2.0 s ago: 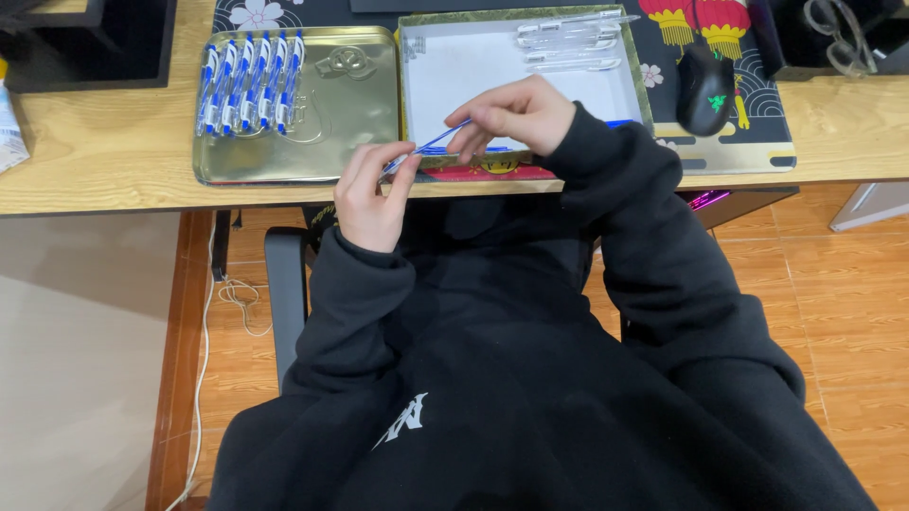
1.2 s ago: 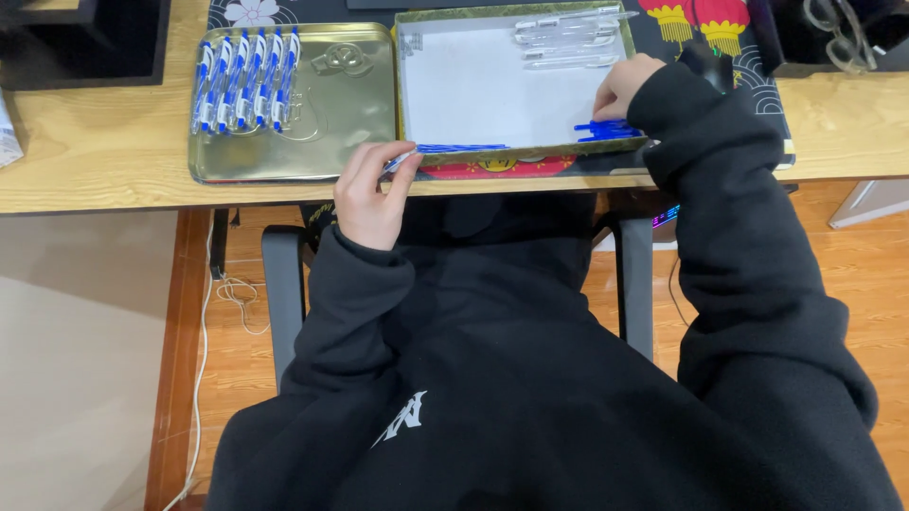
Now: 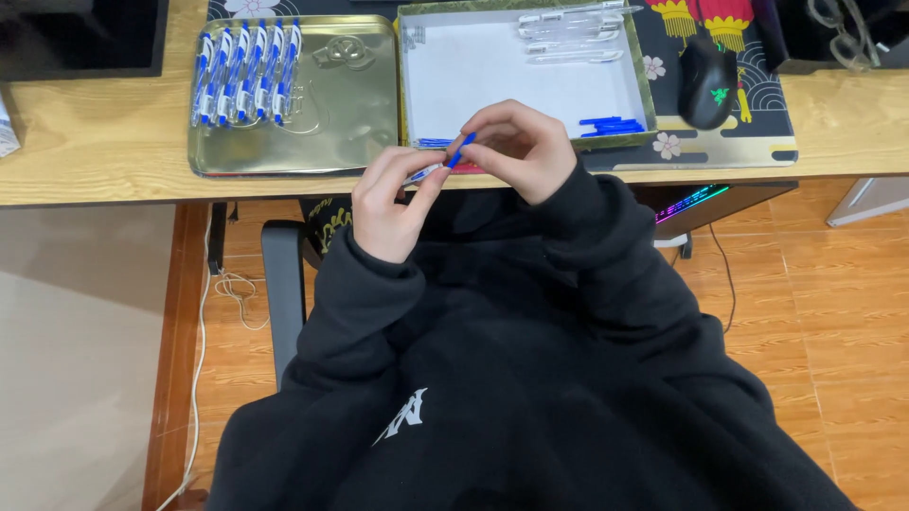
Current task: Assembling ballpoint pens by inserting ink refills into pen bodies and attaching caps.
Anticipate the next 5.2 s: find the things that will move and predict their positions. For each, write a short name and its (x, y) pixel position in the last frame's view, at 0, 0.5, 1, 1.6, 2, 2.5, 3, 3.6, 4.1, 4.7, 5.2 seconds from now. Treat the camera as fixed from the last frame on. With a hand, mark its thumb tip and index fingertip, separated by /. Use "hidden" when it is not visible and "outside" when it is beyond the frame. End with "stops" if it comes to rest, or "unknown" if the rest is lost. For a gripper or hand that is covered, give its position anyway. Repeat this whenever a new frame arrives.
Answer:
clear pen body with white clip: (418, 176) (419, 178) (419, 178) (428, 182) (486, 187) (492, 188) (490, 186) (490, 189) (485, 173) (499, 168) (512, 176)
blue pen end cap: (460, 150) (464, 149) (455, 155) (455, 169) (518, 178) (521, 182) (521, 178) hidden hidden hidden hidden
left hand: (450, 164)/(449, 155) (444, 165)/(446, 153) (443, 166)/(444, 153) (462, 177)/(456, 152) (478, 195)/(485, 180) (483, 193)/(491, 179) (483, 193)/(488, 178) (490, 194)/(495, 179) (470, 170)/(466, 155) (479, 174)/(479, 159) (445, 181)/(484, 172)
right hand: (462, 146)/(463, 122) (462, 148)/(468, 131) (468, 152)/(461, 137) (463, 174)/(462, 163) (529, 171)/(512, 166) (531, 168)/(492, 176) (531, 164)/(494, 175) (531, 164)/(500, 172) (537, 156)/(503, 160) (524, 169)/(508, 155) (531, 176)/(513, 163)

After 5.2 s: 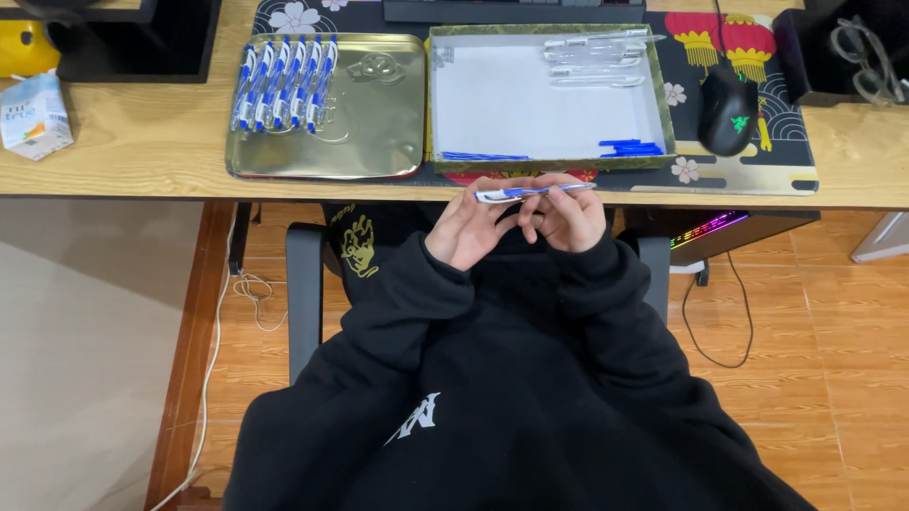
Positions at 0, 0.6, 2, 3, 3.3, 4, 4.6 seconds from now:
clear pen body with white clip: (534, 192) (521, 189) (351, 90) (339, 81) stops
clear pen body with white clip: (595, 82) (595, 82) (595, 82) (595, 82) (591, 75) (542, 78) (403, 122)
left hand: (469, 194)/(507, 187) (500, 190)/(498, 168) (339, 122)/(340, 110) (392, 117)/(389, 108) (497, 182)/(508, 169) (482, 170)/(487, 151) (393, 144)/(387, 135)
right hand: (551, 194)/(534, 180) (535, 196)/(522, 181) (555, 180)/(535, 173) (620, 72)/(605, 72) (583, 80)/(591, 70) (532, 98)/(539, 88) (465, 108)/(455, 81)

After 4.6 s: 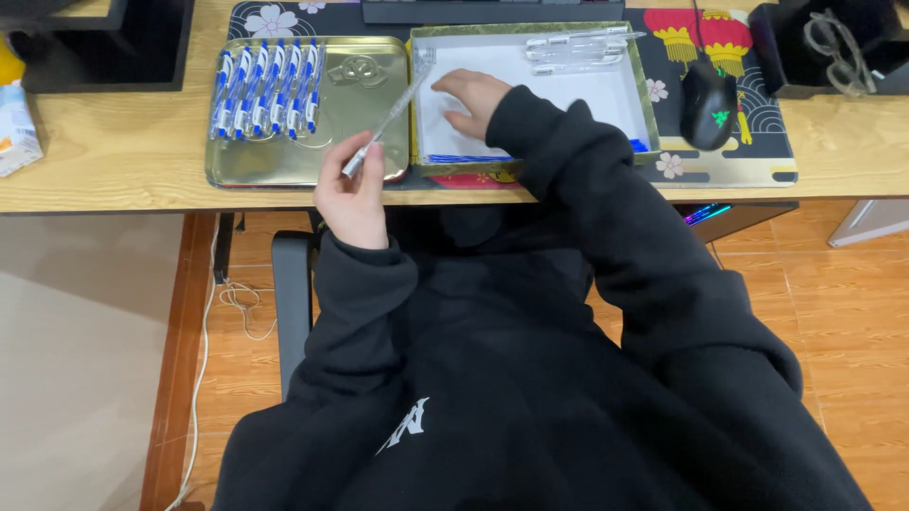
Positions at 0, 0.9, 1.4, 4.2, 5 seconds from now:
clear pen body with white clip: (384, 125) (385, 174) (321, 184) (449, 221) (499, 211)
left hand: (374, 148)/(368, 139) (358, 160)/(371, 163) (337, 156)/(344, 140) (498, 199)/(486, 155) (517, 214)/(524, 190)
right hand: (447, 108)/(436, 80) (451, 85)/(436, 52) (472, 90)/(478, 91) (705, 200)/(726, 178) (522, 202)/(521, 194)

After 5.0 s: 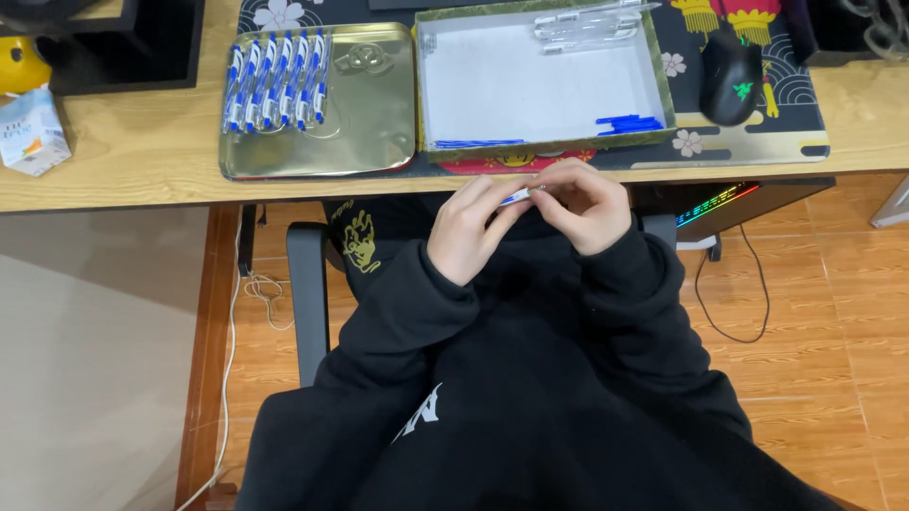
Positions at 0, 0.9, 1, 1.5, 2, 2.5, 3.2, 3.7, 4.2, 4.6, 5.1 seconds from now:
clear pen body with white clip: (508, 200) (508, 200) (510, 200) (509, 200) (473, 176) (489, 185) (490, 194) stops
thin blue ink refill: hidden hidden (478, 142) (480, 138) (563, 116) (577, 181) (578, 171) (544, 183) hidden hidden hidden
left hand: (527, 202)/(533, 178) (522, 206)/(527, 177) (521, 206)/(527, 176) (519, 203)/(523, 174) (491, 175)/(497, 152) (508, 187)/(515, 169) (511, 196)/(520, 178) (514, 197)/(516, 170) (515, 199)/(515, 175) stops
right hand: (531, 191)/(530, 183) (485, 131)/(486, 119) (481, 143)/(486, 134) (482, 125)/(486, 130) (594, 148)/(563, 116) (649, 156)/(577, 176) (647, 151)/(575, 170) (593, 160)/(562, 166) (614, 114)/(623, 106) stops

